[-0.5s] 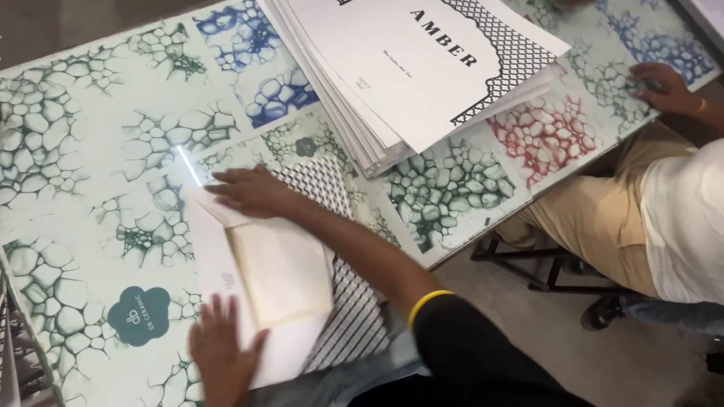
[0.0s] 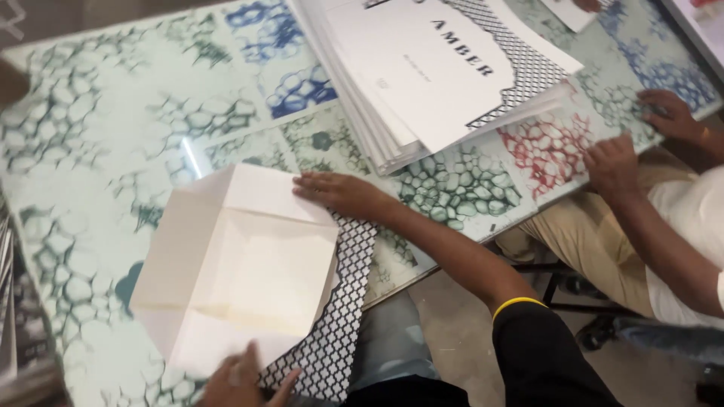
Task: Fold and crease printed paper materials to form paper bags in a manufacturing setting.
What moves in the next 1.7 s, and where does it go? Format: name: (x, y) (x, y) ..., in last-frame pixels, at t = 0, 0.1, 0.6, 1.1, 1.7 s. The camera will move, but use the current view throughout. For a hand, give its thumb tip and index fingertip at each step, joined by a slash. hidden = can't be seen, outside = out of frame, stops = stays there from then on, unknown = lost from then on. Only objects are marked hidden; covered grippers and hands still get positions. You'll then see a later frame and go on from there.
white AMBER paper bag with black lattice pattern: (269, 275) (265, 283) (279, 275) (289, 271) (312, 237)
right hand: (317, 197)/(294, 188) (313, 199)/(292, 192) (298, 192)/(296, 187) (289, 200)/(277, 168) (293, 179)/(302, 149)

